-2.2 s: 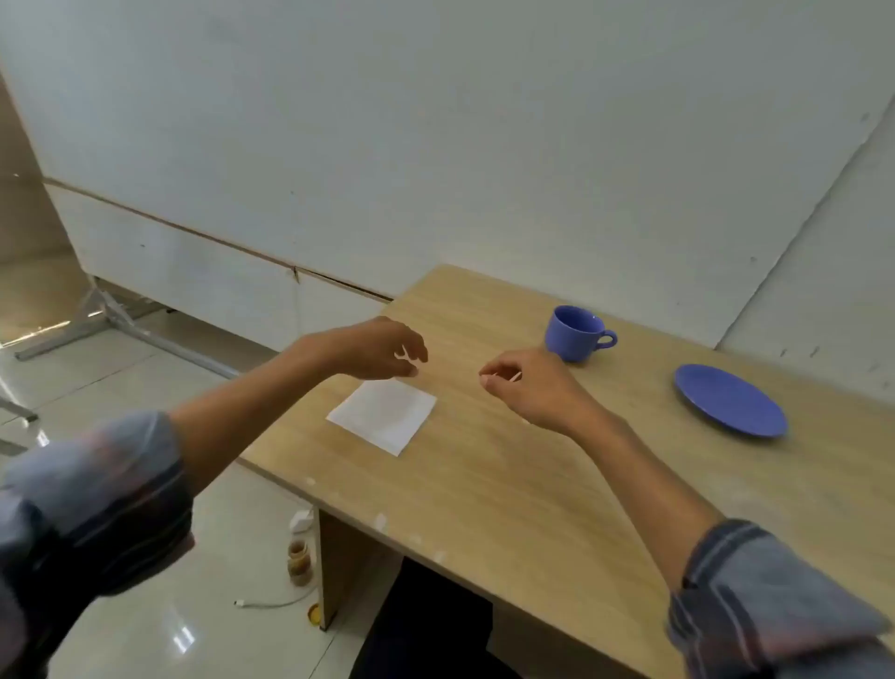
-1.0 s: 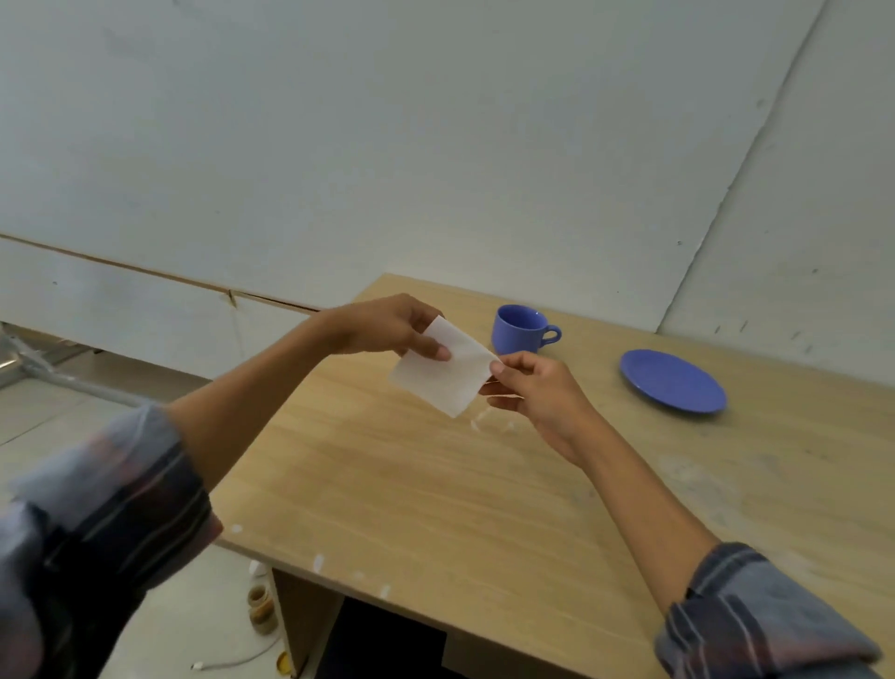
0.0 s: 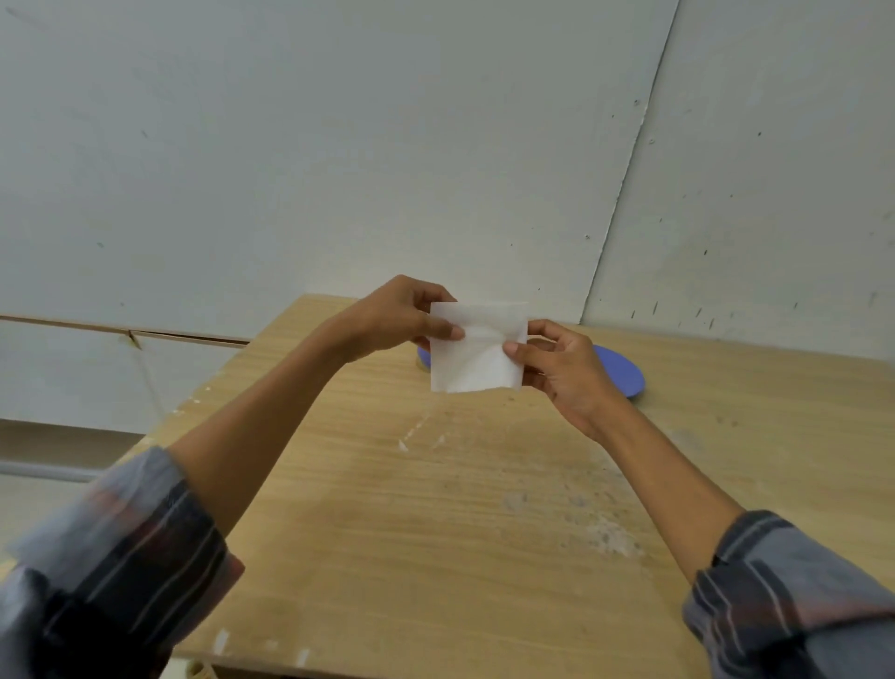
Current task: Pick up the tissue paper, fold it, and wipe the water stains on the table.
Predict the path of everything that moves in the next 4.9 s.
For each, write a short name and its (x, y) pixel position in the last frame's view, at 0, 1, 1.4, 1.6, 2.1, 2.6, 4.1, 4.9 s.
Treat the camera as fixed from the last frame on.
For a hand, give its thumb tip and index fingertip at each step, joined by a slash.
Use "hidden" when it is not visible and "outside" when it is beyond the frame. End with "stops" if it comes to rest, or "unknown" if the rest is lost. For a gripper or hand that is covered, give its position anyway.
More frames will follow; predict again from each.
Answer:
white tissue paper: (478, 347) (506, 368) (516, 346) (517, 339) (490, 315) (479, 312) (327, 302) (426, 290)
blue cup: (424, 357) (424, 357) (424, 357) (424, 357) (424, 357) (438, 323) (286, 326) (288, 328)
left hand: (459, 334)/(459, 325) (502, 363)/(505, 360) (512, 345)/(507, 341) (470, 332)/(475, 327) (438, 350)/(423, 314) (445, 343)/(423, 295) (288, 341)/(270, 290) (427, 283)/(426, 265)
right hand: (504, 344)/(505, 334) (540, 354)/(525, 350) (517, 338)/(539, 299) (532, 326)/(524, 300) (474, 338)/(478, 323) (468, 324)/(466, 325) (317, 321)/(332, 325) (431, 261)/(422, 259)

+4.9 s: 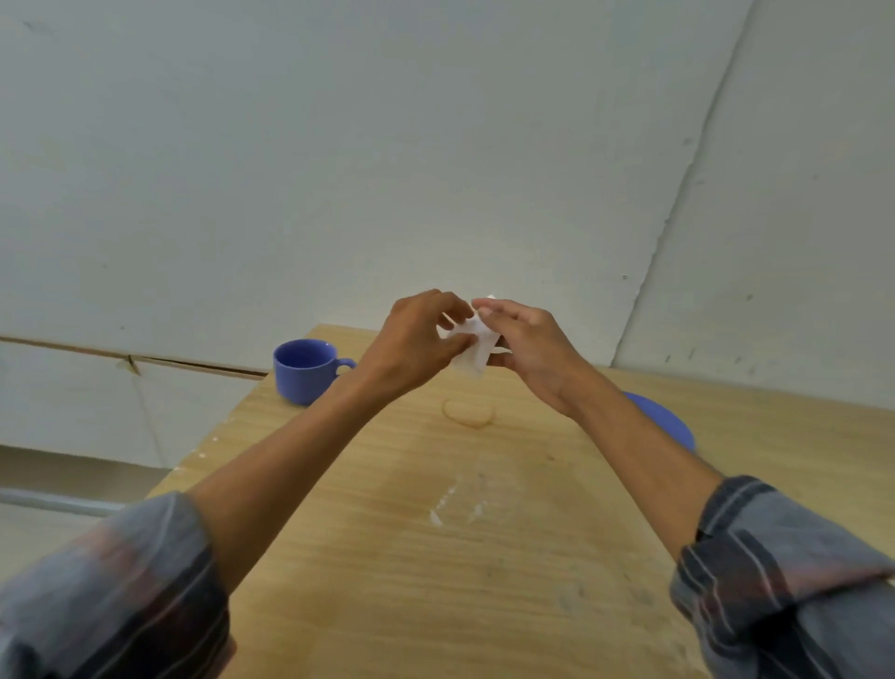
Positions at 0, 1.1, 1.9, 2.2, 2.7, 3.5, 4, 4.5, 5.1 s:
white tissue paper: (475, 343) (547, 362) (516, 378) (509, 379) (493, 374) (499, 403) (482, 427) (502, 382) (480, 411)
left hand: (474, 334)/(471, 312) (527, 338)/(530, 342) (509, 358)/(506, 346) (491, 351)/(490, 344) (426, 384)/(429, 383) (426, 392)/(428, 390) stops
right hand: (481, 310)/(466, 305) (552, 359)/(549, 322) (528, 363)/(531, 356) (519, 359)/(512, 352) (513, 382)/(491, 366) (502, 421)/(489, 402) (486, 452)/(467, 426) (501, 395)/(499, 382) (489, 431)/(466, 412)

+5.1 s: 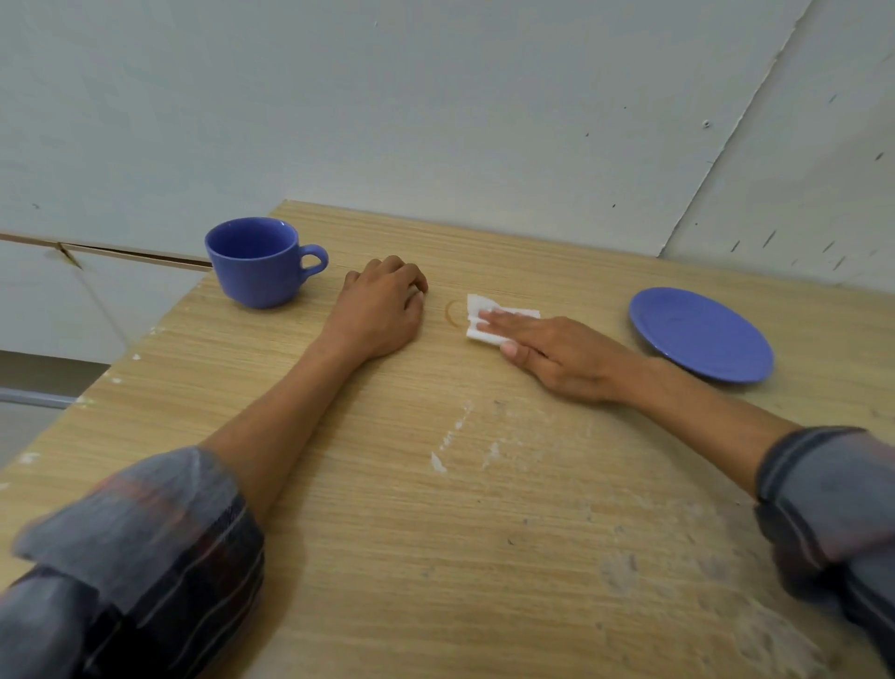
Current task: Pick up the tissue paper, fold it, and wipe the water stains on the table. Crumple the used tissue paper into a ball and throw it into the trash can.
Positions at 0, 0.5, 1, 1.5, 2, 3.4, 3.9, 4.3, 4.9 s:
white tissue paper: (492, 318) (493, 319) (503, 293) (519, 369) (505, 318) (431, 240) (475, 330) (466, 321) (476, 339)
left hand: (418, 291)/(422, 288) (419, 294)/(424, 288) (417, 307)/(421, 294) (459, 299)/(470, 300) (488, 277)/(483, 265) (405, 240)/(417, 240) (449, 331)/(470, 322) (434, 312)/(457, 311) (448, 332)/(468, 333)
right hand: (504, 344)/(474, 318) (491, 349)/(478, 315) (508, 316)/(502, 291) (500, 343)/(496, 380) (521, 288)/(504, 289) (509, 345)/(514, 312) (513, 343)/(515, 311) stops

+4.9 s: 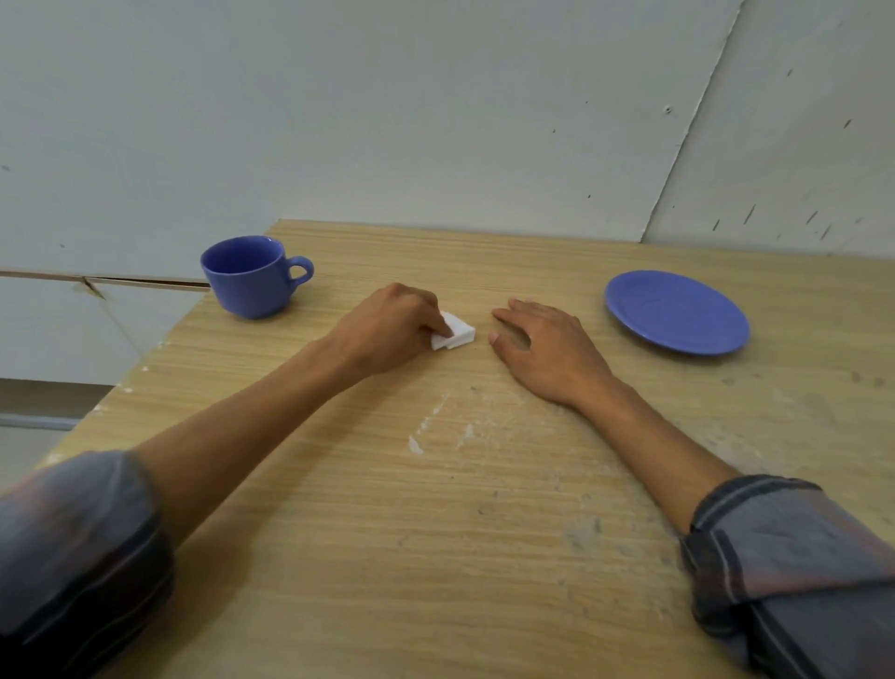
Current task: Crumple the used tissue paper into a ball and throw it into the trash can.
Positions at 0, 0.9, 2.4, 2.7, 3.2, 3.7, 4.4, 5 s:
white tissue paper: (454, 332) (446, 297) (483, 346) (424, 300) (515, 311) (438, 312) (584, 254) (798, 172)
left hand: (427, 327)/(447, 327) (421, 299)/(430, 302) (451, 345)/(474, 346) (391, 300)/(401, 309) (486, 311)/(507, 311) (404, 305)/(424, 304) (550, 241)/(591, 247) (762, 148)/(753, 154)
right hand: (493, 332)/(494, 306) (524, 346)/(526, 317) (527, 343)/(543, 314) (526, 343)/(542, 315) (528, 341)/(545, 312) (527, 345)/(543, 319) (606, 244)/(591, 238) (766, 195)/(750, 173)

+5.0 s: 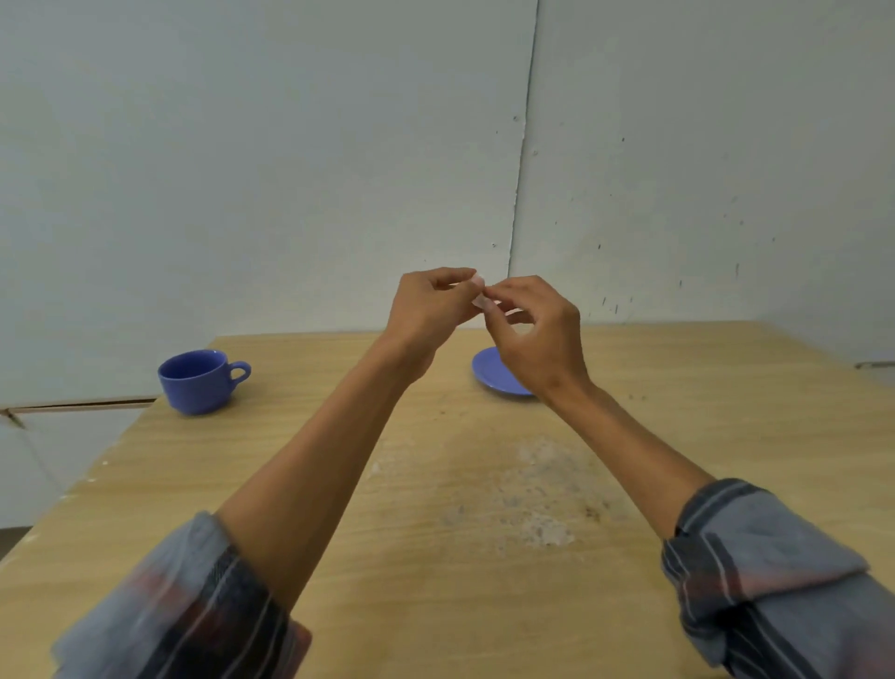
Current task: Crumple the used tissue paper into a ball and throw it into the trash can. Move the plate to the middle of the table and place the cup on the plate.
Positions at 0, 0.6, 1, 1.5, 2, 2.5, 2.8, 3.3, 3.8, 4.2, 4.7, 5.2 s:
white tissue paper: (480, 293) (689, 311) outside outside outside outside outside hidden hidden hidden hidden hidden
blue plate: (496, 371) (496, 371) (496, 371) (496, 371) (496, 371) (496, 371) (496, 371) (496, 371) (496, 371) (496, 371) (517, 370) (472, 368)
left hand: (479, 281)/(483, 282) (660, 315)/(672, 306) outside outside outside outside outside outside (761, 385)/(760, 394) (495, 352)/(499, 360) (480, 357)/(467, 357) (428, 368)/(424, 355)
right hand: (485, 301)/(481, 291) (683, 319)/(693, 301) outside outside outside outside outside outside (787, 392)/(776, 384) (578, 369)/(569, 369) (561, 371)/(553, 370) (514, 376)/(510, 369)

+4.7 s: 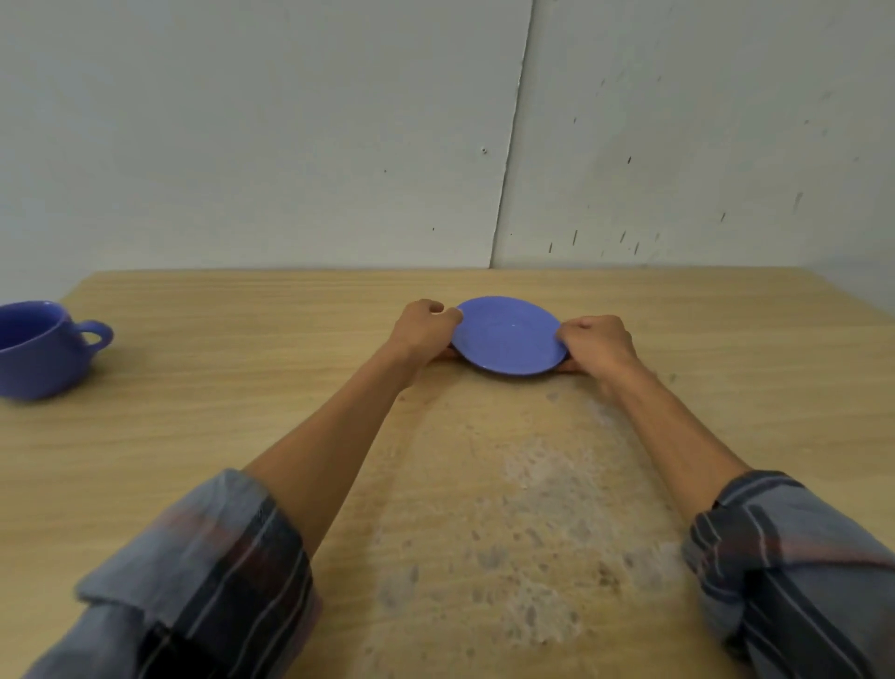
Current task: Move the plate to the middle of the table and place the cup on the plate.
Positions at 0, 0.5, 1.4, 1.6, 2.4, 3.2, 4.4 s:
blue cup: (36, 350) (36, 350) (36, 350) (36, 350) (47, 347) (127, 321) (306, 329)
blue plate: (508, 336) (446, 333) (304, 357) (301, 358) (291, 367) stops
left hand: (458, 316)/(441, 312) (383, 332)/(379, 311) (232, 362)/(232, 337) (216, 355)/(232, 334) outside (94, 342)/(68, 290) (298, 353)/(271, 300)
right hand: (566, 338)/(556, 336) (503, 345)/(498, 337) (362, 356)/(359, 349) (365, 341)/(369, 331) (59, 334)/(81, 316) (169, 315)/(160, 314) (349, 329)/(339, 319)

